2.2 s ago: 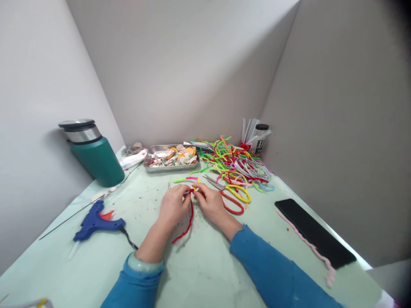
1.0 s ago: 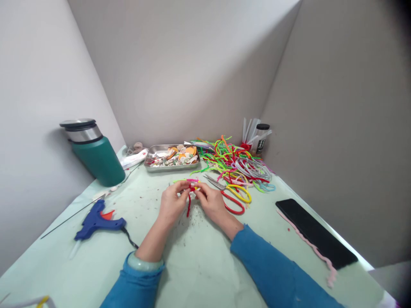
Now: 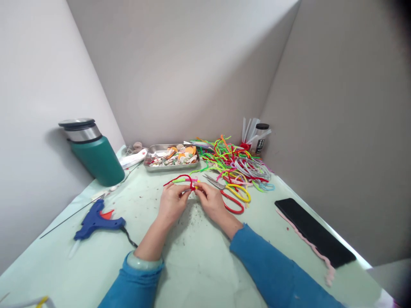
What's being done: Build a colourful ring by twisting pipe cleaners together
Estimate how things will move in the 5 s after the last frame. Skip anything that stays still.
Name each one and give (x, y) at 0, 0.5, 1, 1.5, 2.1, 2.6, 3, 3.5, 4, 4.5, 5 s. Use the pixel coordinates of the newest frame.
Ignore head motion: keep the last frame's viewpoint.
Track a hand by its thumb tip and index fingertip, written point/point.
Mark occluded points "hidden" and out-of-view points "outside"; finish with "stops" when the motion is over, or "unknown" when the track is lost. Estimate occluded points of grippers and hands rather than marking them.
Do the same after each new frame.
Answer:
right hand: (197, 191)/(194, 185) (198, 192)/(193, 185) (197, 188)/(197, 191) (196, 194)/(195, 193) (196, 194)/(192, 190) (193, 192)/(191, 197) (194, 193)/(192, 198) (193, 192)/(192, 193) (199, 184)/(198, 194) stops

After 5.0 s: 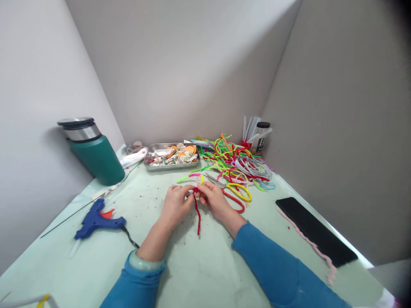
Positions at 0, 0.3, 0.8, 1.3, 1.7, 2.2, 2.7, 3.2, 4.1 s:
left hand: (191, 195)/(197, 190) (190, 193)/(196, 187) (192, 190)/(194, 185) (192, 191)/(192, 184) (192, 191)/(195, 191) (193, 191)/(195, 189) (194, 191)/(195, 191) (191, 186)/(192, 191) (198, 192)/(196, 194)

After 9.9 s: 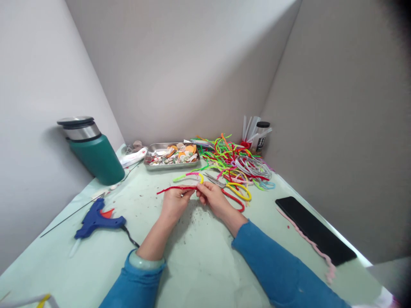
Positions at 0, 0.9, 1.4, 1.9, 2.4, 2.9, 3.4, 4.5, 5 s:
scissors with red and yellow handles: (227, 188) (227, 188) (227, 188) (225, 188) (218, 181) (210, 187) (209, 188) (207, 190) (207, 191)
left hand: (192, 191)/(196, 190) (191, 194)/(195, 196) (191, 192)/(193, 189) (190, 184)/(189, 185) (186, 181)/(187, 184) (179, 180)/(181, 182) stops
right hand: (198, 184)/(199, 192) (194, 188)/(196, 191) (211, 182)/(210, 184) (228, 195)/(228, 186) (221, 189)/(218, 175) (209, 196)/(207, 186) (207, 199)/(208, 186) (207, 197)/(206, 187) (206, 198)/(204, 189)

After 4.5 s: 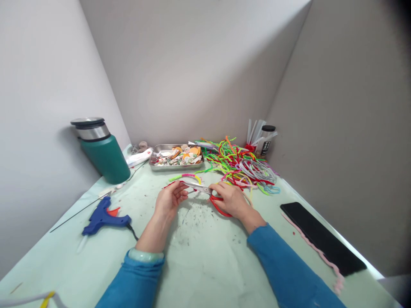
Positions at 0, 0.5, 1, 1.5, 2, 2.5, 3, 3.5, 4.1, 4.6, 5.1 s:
multicoloured pipe cleaner ring with red tail: (195, 189) (195, 189) (194, 189) (195, 190) (193, 185) (196, 183) (190, 183) (190, 183) (195, 184) (200, 189) (200, 190)
scissors with red and yellow handles: (211, 192) (211, 193) (210, 194) (220, 186) (227, 188) stops
left hand: (181, 183)/(184, 182) (181, 182)/(184, 181) (178, 181)/(183, 182) (180, 181)/(184, 182) (189, 181)/(191, 185) (197, 198)/(198, 193) (187, 188)/(191, 189) (188, 189)/(191, 189) (193, 190)/(195, 191) (198, 195)/(202, 192) (197, 192)/(201, 196)
right hand: (211, 200)/(210, 189) (209, 200)/(208, 192) (206, 202)/(207, 195) (224, 188)/(223, 182) (192, 190)/(192, 188) (201, 187)/(197, 190) (195, 203)/(190, 202) (199, 200)/(196, 203) (201, 193)/(198, 191) (203, 185)/(204, 193) (204, 186)/(204, 193)

